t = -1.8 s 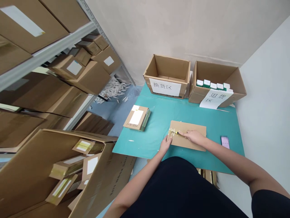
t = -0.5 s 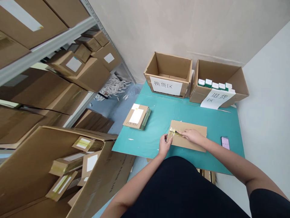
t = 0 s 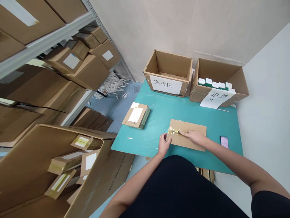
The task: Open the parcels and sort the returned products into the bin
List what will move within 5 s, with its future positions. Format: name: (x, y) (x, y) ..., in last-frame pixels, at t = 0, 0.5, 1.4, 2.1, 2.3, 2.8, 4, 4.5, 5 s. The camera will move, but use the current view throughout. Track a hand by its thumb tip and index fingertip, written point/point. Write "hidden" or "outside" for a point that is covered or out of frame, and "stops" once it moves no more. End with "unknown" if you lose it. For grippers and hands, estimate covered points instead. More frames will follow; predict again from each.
yellow and black utility knife: (181, 133) (191, 135) (214, 142) (217, 144) (220, 145) (202, 140) (213, 143) (210, 144) (210, 147)
left hand: (170, 136)/(167, 134) (170, 136)/(167, 133) (170, 136)/(167, 132) (170, 136)/(167, 132) (170, 136)/(167, 132) (170, 136)/(167, 132) (176, 134)/(176, 128) (181, 136)/(181, 128) (184, 138)/(184, 129)
right hand: (188, 135)/(181, 132) (200, 139)/(191, 135) (223, 146)/(210, 140) (226, 148)/(213, 141) (228, 150)/(216, 143) (213, 145)/(201, 140) (215, 147)/(214, 141) (211, 146)/(210, 140) (211, 149)/(210, 142)

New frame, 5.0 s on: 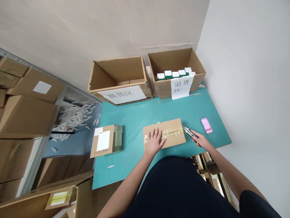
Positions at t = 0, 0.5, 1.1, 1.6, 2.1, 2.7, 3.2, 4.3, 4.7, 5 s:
yellow and black utility knife: (191, 134) (192, 136) (194, 141) (190, 135) (190, 136) (189, 133) (191, 135) (193, 133) (193, 136) (193, 137)
left hand: (165, 139)/(162, 130) (165, 139)/(162, 130) (165, 139)/(162, 130) (164, 140)/(161, 132) (164, 140)/(161, 133) (164, 140)/(161, 133) (165, 140)/(161, 133) (169, 147)/(165, 133) (171, 148)/(169, 134) (171, 148)/(168, 134)
right hand: (192, 137)/(191, 130) (193, 139)/(191, 132) (195, 144)/(193, 137) (191, 136)/(190, 130) (192, 137)/(191, 131) (190, 135)/(189, 129) (192, 137)/(190, 131) (194, 136)/(190, 130) (193, 138)/(190, 131) (193, 140)/(190, 133)

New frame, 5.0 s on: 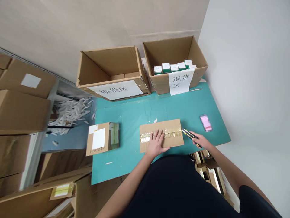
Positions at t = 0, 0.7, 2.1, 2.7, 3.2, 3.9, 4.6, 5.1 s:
taped rectangular cardboard parcel: (161, 135) (161, 135) (161, 135) (161, 135) (163, 134) (165, 129) (162, 130) (163, 130)
yellow and black utility knife: (191, 136) (190, 138) (193, 143) (179, 113) (179, 116) (184, 108) (189, 128) (190, 130)
left hand: (169, 147)/(165, 132) (169, 147)/(165, 134) (169, 147)/(165, 133) (165, 147)/(162, 134) (156, 146)/(154, 142) (165, 146)/(158, 132) (149, 135)/(151, 127) (163, 132)/(161, 123)
right hand: (191, 139)/(189, 131) (190, 141)/(189, 133) (194, 145)/(192, 137) (179, 116)/(178, 113) (179, 119)/(179, 117) (183, 110)/(183, 109) (188, 130)/(188, 129) (190, 132)/(190, 129)

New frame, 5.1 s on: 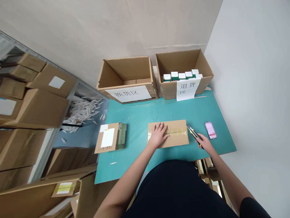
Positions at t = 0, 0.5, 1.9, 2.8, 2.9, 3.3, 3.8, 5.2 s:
yellow and black utility knife: (195, 135) (200, 130) (200, 134) (200, 141) (199, 141) (199, 145) (201, 152) (198, 146)
left hand: (168, 135)/(167, 126) (170, 148)/(170, 134) stops
right hand: (195, 138)/(194, 134) (195, 138)/(194, 131) (195, 140)/(194, 133) (196, 146)/(194, 139) (196, 147)/(194, 139) (194, 150)/(194, 142) (196, 154)/(195, 146) (194, 150)/(193, 142)

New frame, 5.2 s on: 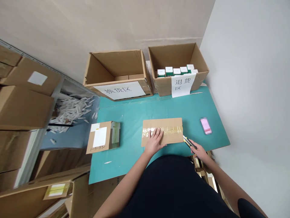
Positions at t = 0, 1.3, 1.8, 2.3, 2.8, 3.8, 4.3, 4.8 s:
taped rectangular cardboard parcel: (162, 132) (163, 131) (164, 131) (162, 120) (163, 127) (165, 127) (166, 131) (166, 132)
yellow and black utility knife: (190, 144) (185, 123) (169, 125) (169, 125) (169, 125) (169, 125) (183, 129) (178, 129)
left hand: (166, 144)/(164, 131) (143, 130)/(137, 126) (141, 122)/(148, 127) (138, 119)/(145, 117) (148, 134)/(149, 126) (153, 144)/(151, 138) (148, 143)/(147, 137) (148, 143)/(148, 137)
right hand: (190, 146)/(188, 139) (191, 128)/(193, 125) (183, 121)/(180, 123) (183, 111)/(179, 111) (178, 125)/(178, 117) (183, 136)/(181, 126) (191, 131)/(192, 126) (188, 127)/(189, 124)

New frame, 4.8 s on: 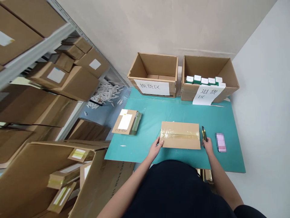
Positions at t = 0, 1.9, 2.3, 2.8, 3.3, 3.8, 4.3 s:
yellow and black utility knife: (205, 136) (125, 139) (144, 138) (188, 137) (204, 141) (216, 141) (230, 142)
left hand: (163, 140)/(162, 135) (165, 140)/(164, 136) (165, 140)/(164, 136) (164, 141)/(164, 136) (163, 141)/(163, 137) (166, 141)/(162, 131) (177, 148)/(178, 134)
right hand: (202, 138)/(203, 135) (184, 137)/(174, 135) (192, 137)/(182, 135) (215, 142)/(200, 138) (225, 147)/(208, 141) (219, 149)/(217, 141) (206, 148)/(207, 142)

